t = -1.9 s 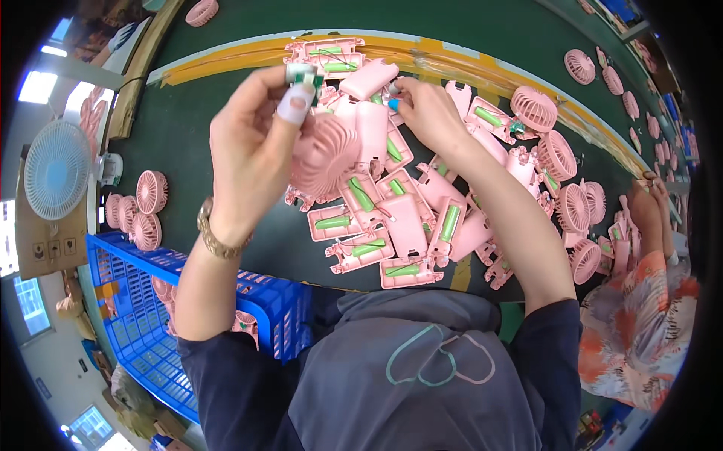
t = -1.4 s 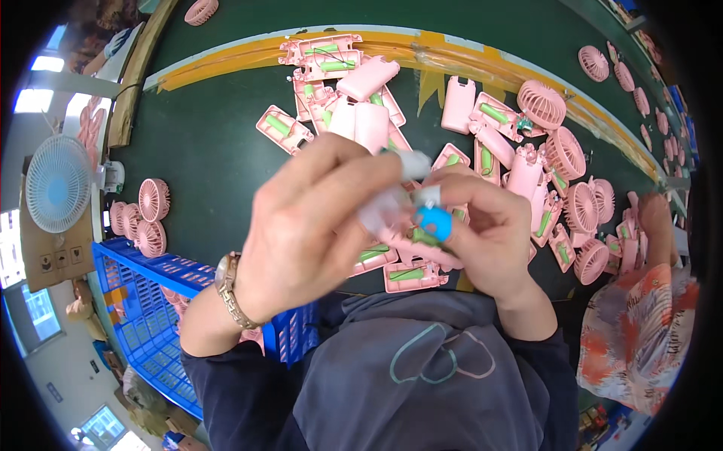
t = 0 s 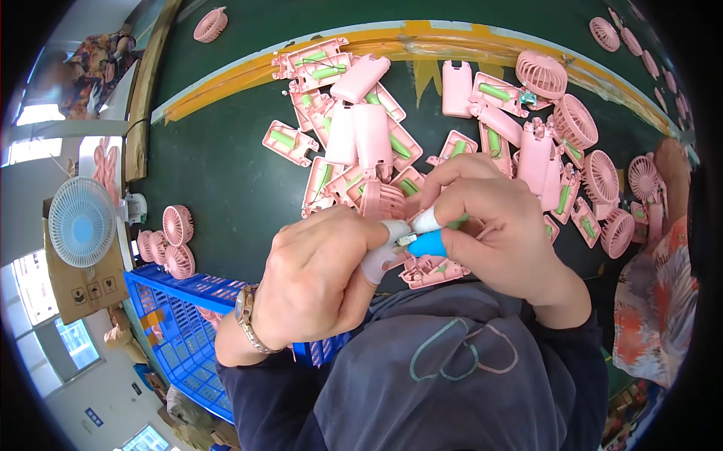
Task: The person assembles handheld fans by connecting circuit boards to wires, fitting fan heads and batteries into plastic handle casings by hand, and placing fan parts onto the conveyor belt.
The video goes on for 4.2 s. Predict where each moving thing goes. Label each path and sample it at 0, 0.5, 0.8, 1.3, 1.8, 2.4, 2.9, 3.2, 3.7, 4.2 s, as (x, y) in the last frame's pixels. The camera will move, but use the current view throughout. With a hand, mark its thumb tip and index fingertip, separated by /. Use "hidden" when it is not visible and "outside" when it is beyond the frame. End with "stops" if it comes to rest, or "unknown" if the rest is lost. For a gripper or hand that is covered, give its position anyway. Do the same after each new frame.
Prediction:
pink fan head with circuit board: (382, 201) (403, 238) (454, 26) outside stops
pink fan head with circuit board: (177, 224) (177, 224) (178, 226) (244, 138) (239, 142) (233, 147) stops
pink fan head with circuit board: hidden hidden (226, 15) (226, 15) (235, 9) (206, 117) stops
pink fan head with circuit board: hidden hidden outside outside outside (421, 122) (421, 268) (394, 240) (299, 170) (301, 161)
pink handle casing with battery: (446, 242) (440, 234) (508, 1) (539, 11) stops
left hand: (380, 249)/(376, 243) (373, 221)/(379, 190) (191, 201)/(165, 171) (279, 154)/(255, 126) (277, 3)/outside (334, 94)/(322, 64) (398, 203)/(399, 133) (367, 195)/(362, 130) (262, 118)/(256, 73) (258, 109)/(269, 80)
right hand: (437, 235)/(440, 228) (417, 199)/(417, 188) outside (465, 34)/(458, 14) outside (429, 167)/(420, 96) (425, 263)/(404, 278) (419, 281)/(405, 289) (499, 120)/(490, 90) (483, 98)/(478, 80)

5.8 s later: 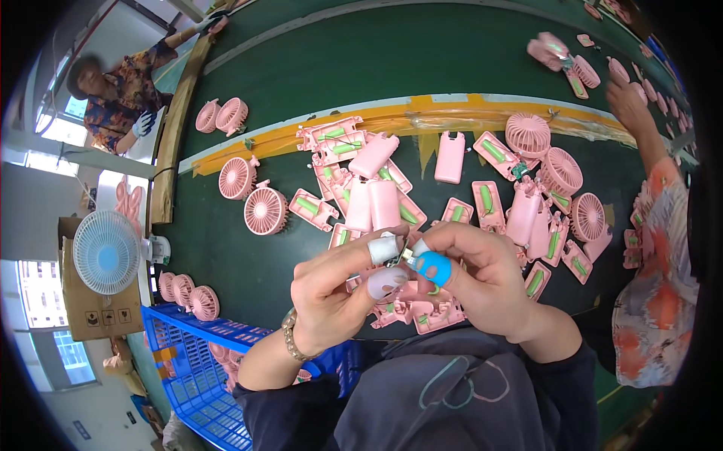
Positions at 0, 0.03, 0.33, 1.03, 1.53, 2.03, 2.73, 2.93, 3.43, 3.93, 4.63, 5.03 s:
pink fan head with circuit board: (407, 293) (407, 293) (400, 294) (397, 288) (408, 266) (464, 56) (502, 62) stops
pink fan head with circuit board: (232, 115) (232, 115) (232, 115) (232, 115) (232, 115) (259, 97) (271, 91) (279, 86) (276, 157) (367, 226) (485, 358) (461, 346)
pink handle casing with battery: (435, 302) (435, 302) (433, 309) (454, 234) (435, 165) (469, 88) (488, 92) stops
pink handle casing with battery: (450, 158) (450, 158) (450, 158) (450, 158) (450, 158) (450, 158) (468, 169) (449, 175) (440, 170) (449, 199) (483, 344) (482, 340)
left hand: (398, 275)/(394, 241) (397, 275)/(393, 243) (393, 280)/(389, 248) (401, 291)/(389, 260) (372, 210)/(375, 187) (279, 119)/(274, 116) (277, 112)/(270, 114) (266, 92)/(265, 92) (230, 142)/(231, 131) (325, 209)/(319, 182) (428, 308)/(432, 268) (422, 308)/(427, 293)
right hand: (424, 267)/(414, 257) (424, 266)/(415, 259) (421, 268)/(418, 267) (430, 274)/(439, 259) (448, 199)/(444, 184) (467, 93)/(459, 78) (471, 157)/(457, 141) (466, 168)/(446, 150) (458, 183)/(443, 175) (452, 181)/(442, 174) (463, 290)/(450, 290) (458, 289)/(443, 299)

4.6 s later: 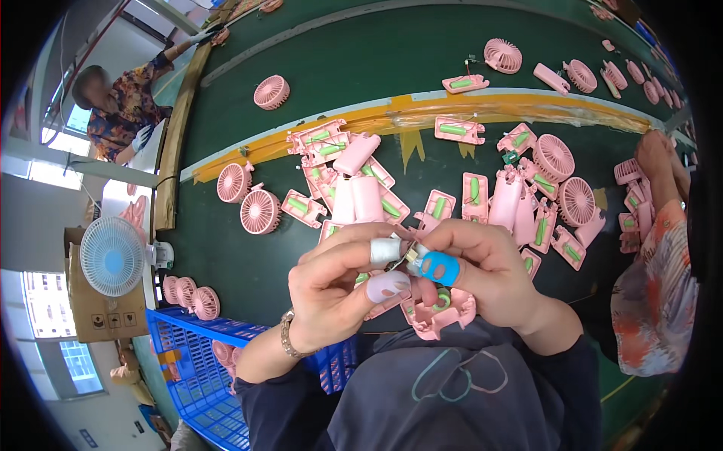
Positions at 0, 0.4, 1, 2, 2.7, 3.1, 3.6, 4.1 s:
pink fan head with circuit board: (395, 291) (388, 291) (340, 37) (451, 17) stops
pink fan head with circuit board: (271, 91) (271, 91) (271, 91) (330, 63) (367, 256) (365, 202) (345, 247) (377, 233)
pink handle casing with battery: (464, 83) (464, 83) (476, 81) (512, 54) stops
pink handle casing with battery: (443, 312) (444, 309) (383, 19) (484, 52) stops
pink handle casing with battery: (459, 130) (459, 130) (459, 130) (436, 117) (402, 276) (406, 265) (409, 168) (427, 177)
left hand: (394, 282)/(394, 242) (392, 286)/(394, 269) (407, 62)/(409, 48) (262, 84)/(266, 81) (374, 248)/(359, 224) (388, 275)/(359, 242) (381, 264)/(354, 235) (377, 194)/(364, 179)
right hand: (427, 263)/(416, 265) (420, 262)/(410, 274) (486, 90)/(490, 77) (446, 114)/(438, 113) (402, 239)/(388, 229) (406, 254)/(395, 236) (398, 243)/(400, 222) (410, 190)/(409, 169)

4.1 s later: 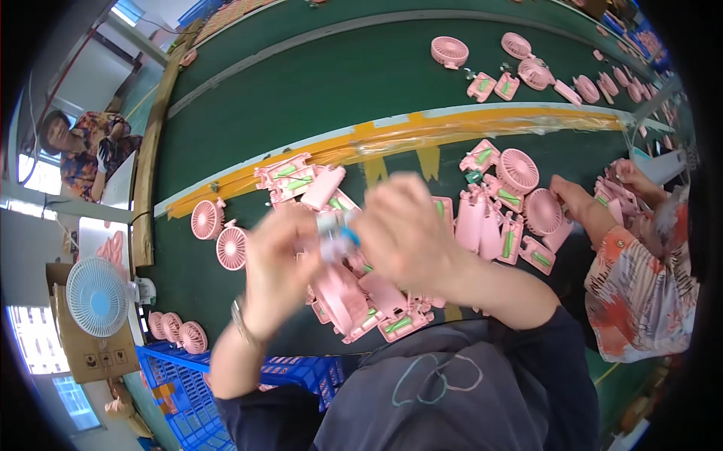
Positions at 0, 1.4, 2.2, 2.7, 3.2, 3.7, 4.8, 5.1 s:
pink fan head with circuit board: (233, 247) (233, 247) (233, 247) (233, 247) (233, 247) (233, 247) (244, 266) (249, 264)
pink fan head with circuit board: (207, 219) (239, 192) (389, 305) (379, 308) (337, 216) (387, 75) stops
pink fan head with circuit board: (339, 295) (460, 56) stops
pink handle casing with battery: (378, 242) (481, 99) stops
pink handle casing with battery: hidden (391, 254) (418, 313) (434, 235) (389, 155) (412, 84) stops
pink handle casing with battery: hidden hidden hidden hidden hidden (488, 220) (400, 197) (405, 193)
left hand: (339, 240)/(326, 227) (211, 216)/(205, 198) (369, 284)/(379, 256) (371, 276)/(372, 276) (346, 144)/(339, 138) (327, 145)/(321, 124) (240, 223)/(232, 213) (244, 216)/(237, 213)
right hand: (370, 233)/(367, 214) (398, 243)/(387, 235) (412, 284)/(409, 271) (413, 281)/(412, 272) (448, 230)/(443, 205) (482, 236)/(495, 205) (416, 202)/(401, 178) (402, 187)/(402, 175)

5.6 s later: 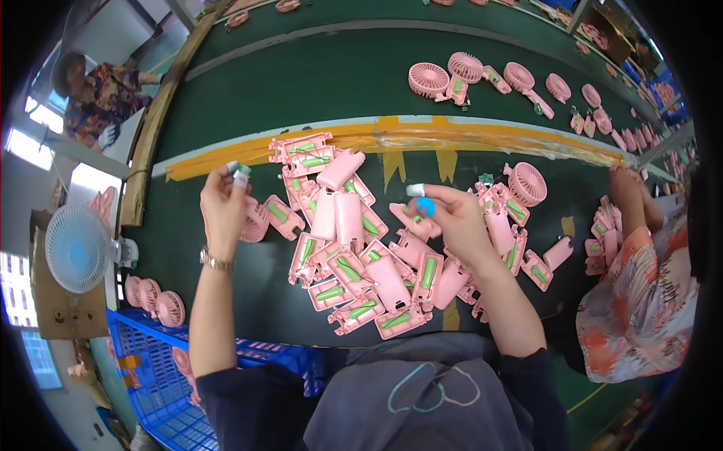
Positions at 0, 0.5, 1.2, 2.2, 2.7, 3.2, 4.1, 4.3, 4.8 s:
pink fan head with circuit board: (252, 220) (389, 335) (376, 256) (376, 257) (380, 300) (389, 296) (358, 285) (352, 164) (477, 83)
pink handle casing with battery: (416, 221) (432, 302) (445, 242) (445, 233) (424, 235) (406, 239) (436, 228) (415, 96) (425, 82)
left hand: (243, 178)/(239, 168) (396, 284)/(399, 250) (395, 309)/(393, 262) (368, 284)/(376, 268) (366, 286)/(365, 276) (363, 274)/(361, 267) (373, 222)/(375, 220) (369, 93)/(369, 89) (337, 185)/(343, 169)
right hand: (422, 202)/(412, 192) (440, 279)/(440, 266) (429, 280)/(428, 269) (416, 290)/(421, 273) (412, 285)/(413, 269) (414, 272)/(405, 265) (423, 234)/(420, 217) (498, 210)/(505, 180) (528, 210)/(521, 195)

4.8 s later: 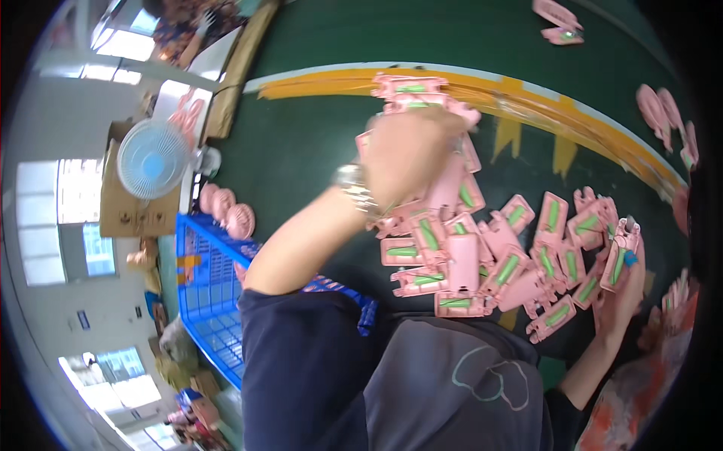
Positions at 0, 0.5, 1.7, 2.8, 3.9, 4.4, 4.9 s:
pink fan head with circuit board: (239, 221) (245, 218) (327, 155) (464, 308) (452, 304) (459, 254) (432, 293)
pink handle casing with battery: (619, 257) (541, 166) (524, 167) (489, 326) (515, 249) (463, 320) (456, 308)
left hand: (439, 137)/(449, 121) (249, 218)/(231, 196) (301, 94)/(294, 60) (468, 266)/(490, 251) (448, 271)/(449, 264) (441, 290)/(433, 275) (438, 274)/(434, 261)
right hand: (623, 244)/(622, 221) (544, 158)/(540, 138) (538, 185)/(525, 168) (496, 296)/(491, 279) (493, 290)/(505, 278) (494, 292)/(492, 290) (492, 278)/(484, 275)

